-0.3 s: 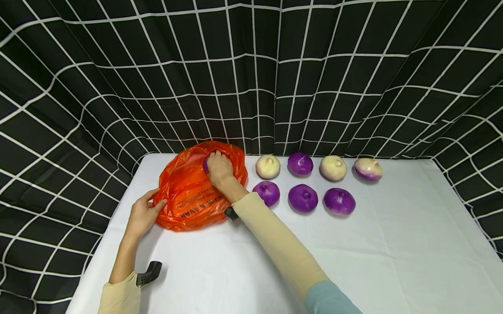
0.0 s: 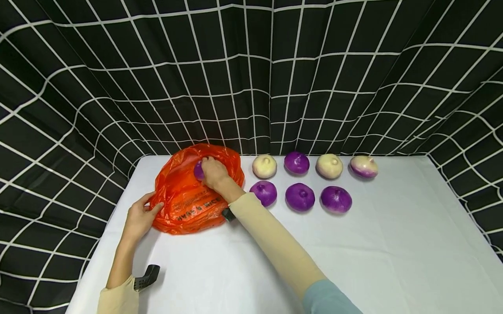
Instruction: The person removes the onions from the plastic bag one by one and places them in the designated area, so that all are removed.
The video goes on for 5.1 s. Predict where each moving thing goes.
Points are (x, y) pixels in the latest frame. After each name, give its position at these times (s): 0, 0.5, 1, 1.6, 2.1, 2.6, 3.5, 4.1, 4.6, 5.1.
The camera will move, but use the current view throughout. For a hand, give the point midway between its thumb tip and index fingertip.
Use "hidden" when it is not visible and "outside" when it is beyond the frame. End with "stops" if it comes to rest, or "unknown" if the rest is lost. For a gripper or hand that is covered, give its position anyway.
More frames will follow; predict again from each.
purple and white onion: (202, 171) (196, 177) (188, 181) (200, 177) (199, 205) (192, 210) (201, 195) (212, 184) (218, 180) (235, 175)
right hand: (209, 172) (199, 177) (188, 180) (200, 176) (207, 189) (195, 207) (201, 198) (210, 186) (216, 186) (234, 179)

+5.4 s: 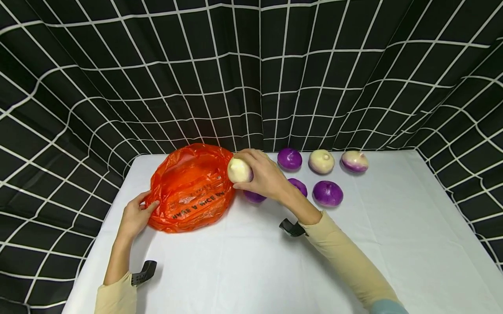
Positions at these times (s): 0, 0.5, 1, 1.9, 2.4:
purple and white onion: (240, 170) (255, 165) (284, 159) (346, 163) (366, 184)
right hand: (238, 173) (254, 168) (285, 161) (350, 160) (368, 180)

